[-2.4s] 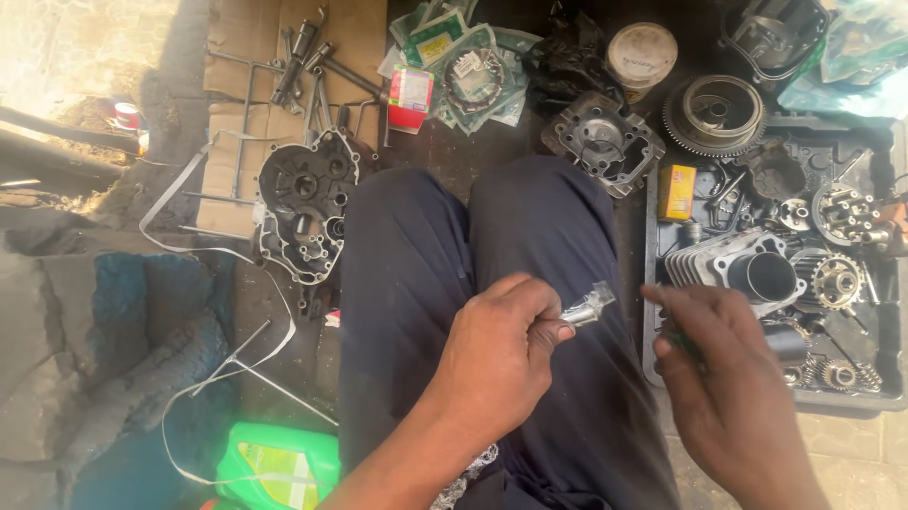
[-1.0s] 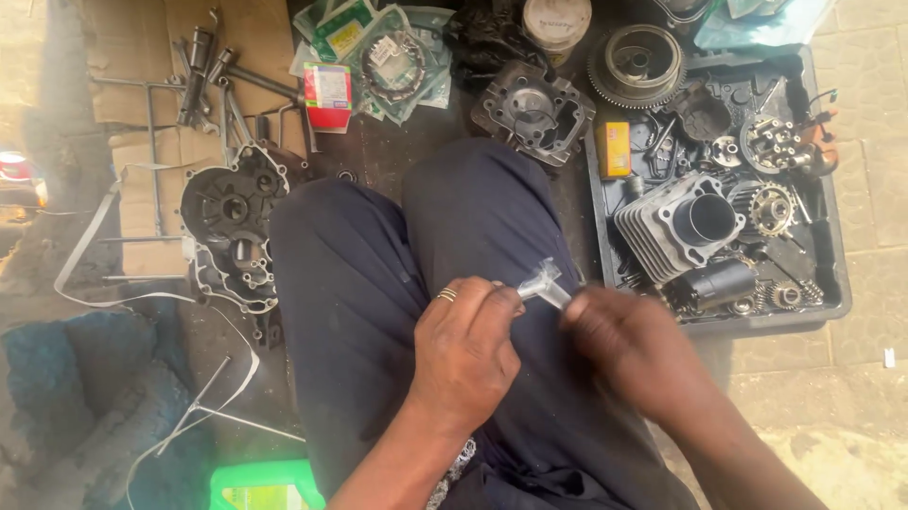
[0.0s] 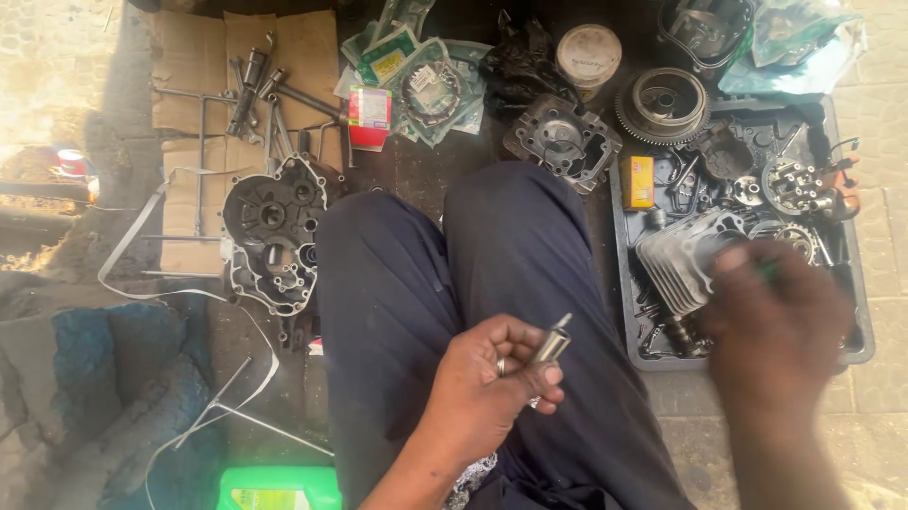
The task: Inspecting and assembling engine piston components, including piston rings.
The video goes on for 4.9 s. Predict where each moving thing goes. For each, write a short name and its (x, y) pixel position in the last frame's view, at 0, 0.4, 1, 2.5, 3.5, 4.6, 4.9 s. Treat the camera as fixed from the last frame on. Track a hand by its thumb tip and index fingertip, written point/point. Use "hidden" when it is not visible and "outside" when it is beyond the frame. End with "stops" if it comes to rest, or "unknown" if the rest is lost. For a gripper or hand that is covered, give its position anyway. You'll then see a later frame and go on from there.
silver piston: hidden hidden (502, 332) (481, 383) (502, 362) (510, 349) (485, 349)
steel piston pin: (549, 348) (549, 362) (544, 349) (547, 379) (561, 358) hidden hidden
small green screwdriver: (766, 269) (609, 328) (610, 327) (608, 380) (613, 374) (575, 358) (559, 383)
left hand: (562, 365)/(554, 344) (555, 379)/(544, 346) (520, 331)/(515, 313) (483, 396)/(462, 350) (517, 372)/(494, 341) (505, 320)/(522, 326) (494, 343)/(505, 340)
right hand: (697, 264)/(691, 266) (582, 348)/(574, 332) (581, 328)/(575, 333) (561, 390)/(556, 357) (571, 361)/(575, 333) (534, 368)/(539, 348) (514, 386)/(523, 373)

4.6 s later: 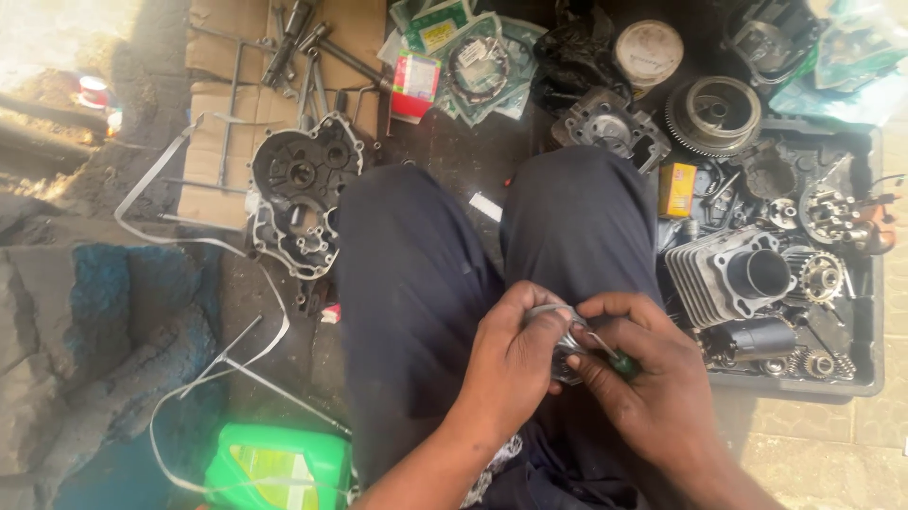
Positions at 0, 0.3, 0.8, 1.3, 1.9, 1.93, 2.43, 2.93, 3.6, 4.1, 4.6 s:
silver piston: (559, 340) (541, 337) (513, 323) (498, 340) (487, 402) (489, 401) (419, 361) (526, 417) (572, 415) stops
small green screwdriver: (614, 357) (597, 380) (626, 382) (642, 383) (595, 338) (593, 335) (556, 300) (529, 267) (529, 267) (529, 267) hidden
red and green cardboard box: (414, 86) (414, 86) (414, 86) (414, 86) (414, 86) (414, 86) (414, 86) (414, 86) (414, 86) (410, 73) (468, 40)
left hand: (555, 310)/(569, 318) (545, 332)/(555, 330) (523, 364)/(524, 311) (508, 385)/(516, 316) (473, 394)/(480, 378) (474, 394)/(481, 375) (405, 351)/(432, 340) (541, 417)/(540, 388) (472, 149)/(461, 147) (427, 94)/(406, 51) outside
right hand: (573, 362)/(581, 342) (553, 377)/(564, 365) (645, 345)/(644, 322) (642, 388)/(643, 380) (841, 304)/(821, 296) (830, 300)/(816, 287) (574, 309)/(568, 305) (697, 302)/(676, 253) (695, 451)/(699, 402) unknown

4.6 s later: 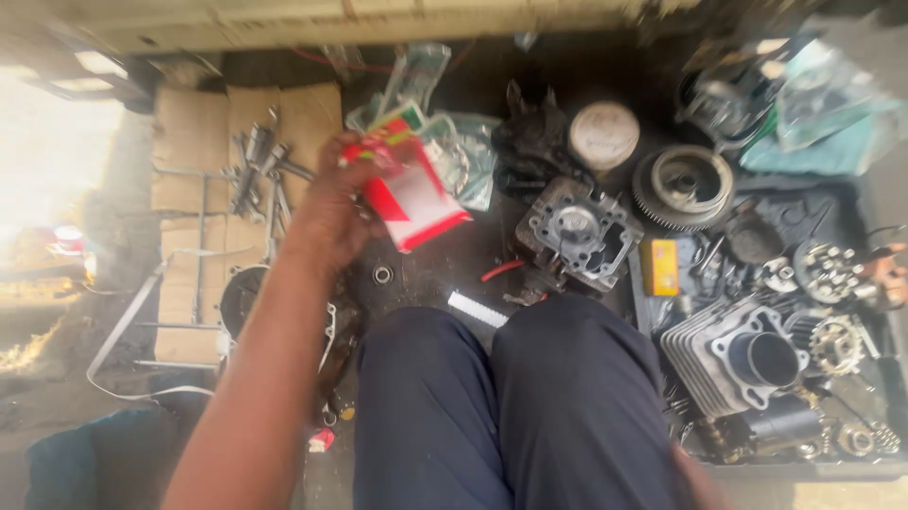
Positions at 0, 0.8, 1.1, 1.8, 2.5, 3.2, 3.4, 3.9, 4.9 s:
red and green cardboard box: (406, 187) (602, 307) (593, 305) (568, 280) (434, 243) stops
thin dark piston rings: hidden hidden hidden hidden hidden hidden hidden (692, 501) outside
left hand: (379, 161)/(361, 129) (600, 410)/(574, 304) (600, 414)/(576, 317) (535, 374)/(524, 287) outside/(754, 485) (682, 491)/(659, 450) outside/(673, 463) (669, 500)/(664, 462) outside/(826, 479)

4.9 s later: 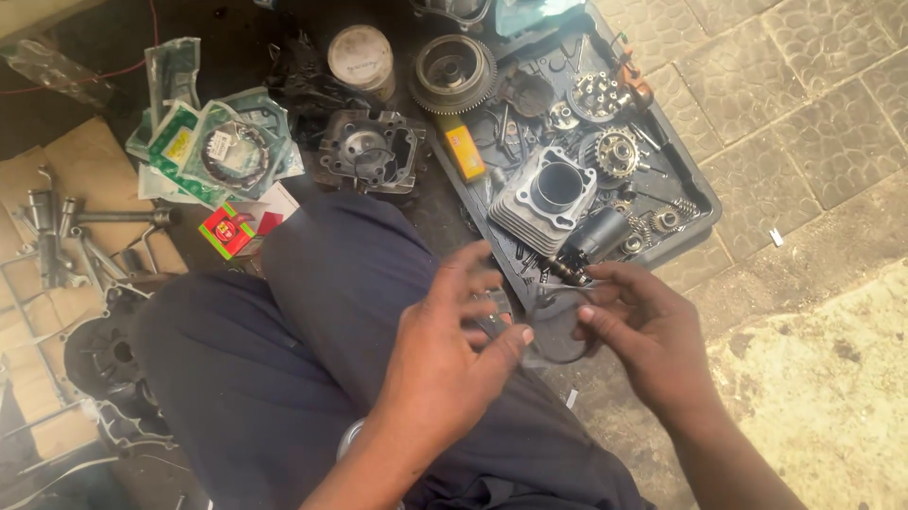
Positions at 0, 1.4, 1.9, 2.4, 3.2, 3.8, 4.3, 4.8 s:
wavy oil expander ring: hidden hidden hidden hidden hidden hidden (499, 424) (481, 433)
thin dark piston rings: (559, 326) (603, 330) (604, 333) (621, 355) (614, 386) (614, 386) (614, 386) hidden
right hand: (587, 314)/(589, 273) (616, 318)/(620, 315) (626, 326)/(627, 325) (641, 342)/(638, 339) (630, 365)/(634, 366) (624, 351)/(617, 341) (535, 414)/(526, 391) (514, 423)/(511, 403)

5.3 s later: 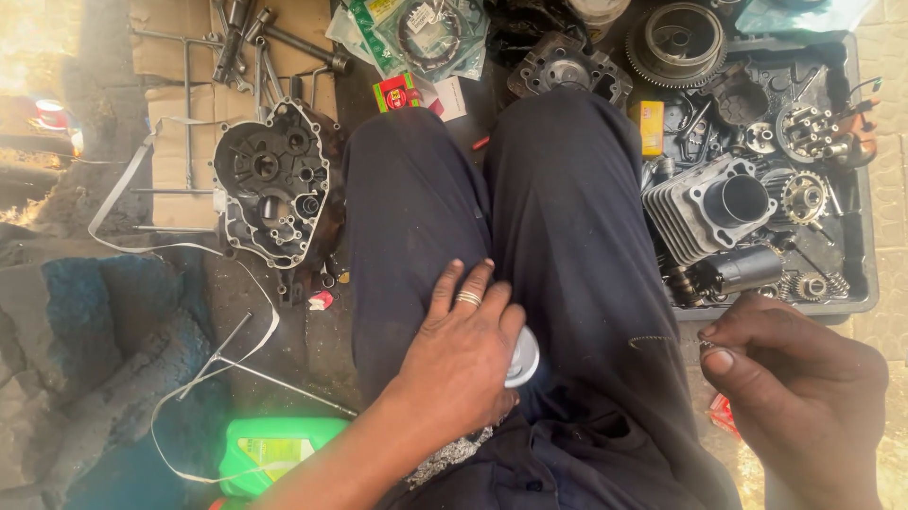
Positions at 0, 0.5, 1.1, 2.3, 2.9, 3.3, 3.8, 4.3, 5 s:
silver piston: (519, 357) (540, 324) (594, 310) (605, 306) (614, 314) (616, 315) (619, 333) (624, 349) (616, 349)
wavy oil expander ring: (664, 343) (658, 336) (589, 295) (584, 319) (595, 327) (606, 325) (615, 336) (627, 350) (625, 351)
left hand: (509, 401)/(515, 313) (570, 384)/(545, 291) (533, 282)/(568, 270) (559, 267)/(577, 281) (588, 275)/(593, 273) (602, 294)/(595, 273) (609, 390)/(591, 290) (596, 391)/(599, 303) (595, 384)/(599, 302)
right hand: (712, 360)/(717, 345) (690, 349)/(700, 335) (578, 351)/(586, 338) (607, 355)/(627, 267) (610, 361)/(612, 262) (618, 354)/(615, 264) (639, 388)/(632, 276) (618, 395)/(619, 307) (632, 392)/(627, 307)

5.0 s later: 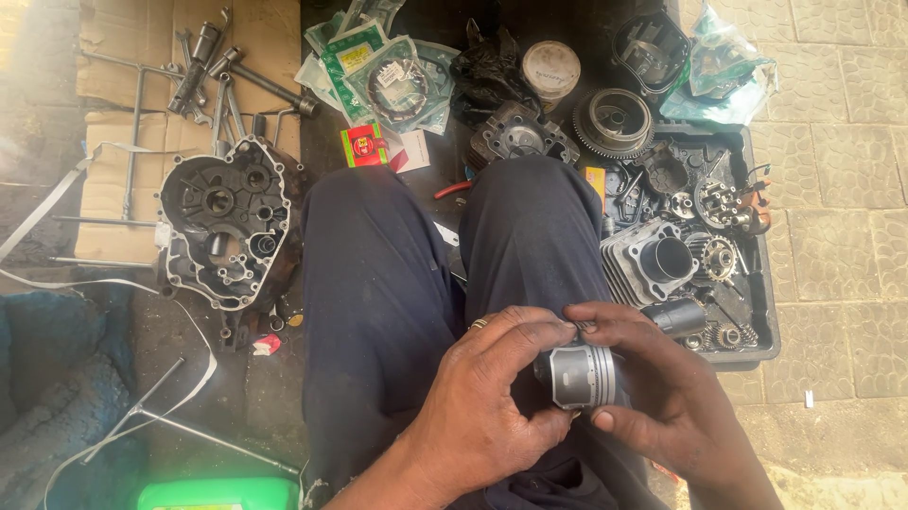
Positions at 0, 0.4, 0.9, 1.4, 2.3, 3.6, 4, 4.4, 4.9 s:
silver piston: (580, 377) (527, 292) (604, 300) (601, 303) (613, 364) (588, 379) (578, 374) (574, 369) (560, 373)
wavy oil expander ring: (592, 377) (528, 293) (602, 301) (601, 303) hidden hidden hidden hidden hidden
thin dark piston rings: hidden hidden (614, 425) (604, 433) (680, 403) (648, 386) (640, 380) (639, 368) (619, 379)
left hand: (567, 409)/(568, 332) (544, 349)/(513, 260) (614, 350)/(587, 269) (612, 352)/(586, 269) (660, 381)/(646, 346) (638, 382)/(638, 376) (621, 381)/(616, 376) (629, 387)/(615, 379) (610, 385)/(602, 378)
right hand: (600, 415)/(591, 336) (617, 433)/(634, 361) (635, 442)/(635, 440) (620, 420)/(621, 413) (733, 402)/(730, 385) (680, 382)/(672, 373) (676, 381)/(680, 360) (670, 380)/(665, 360) (644, 381)/(637, 357)

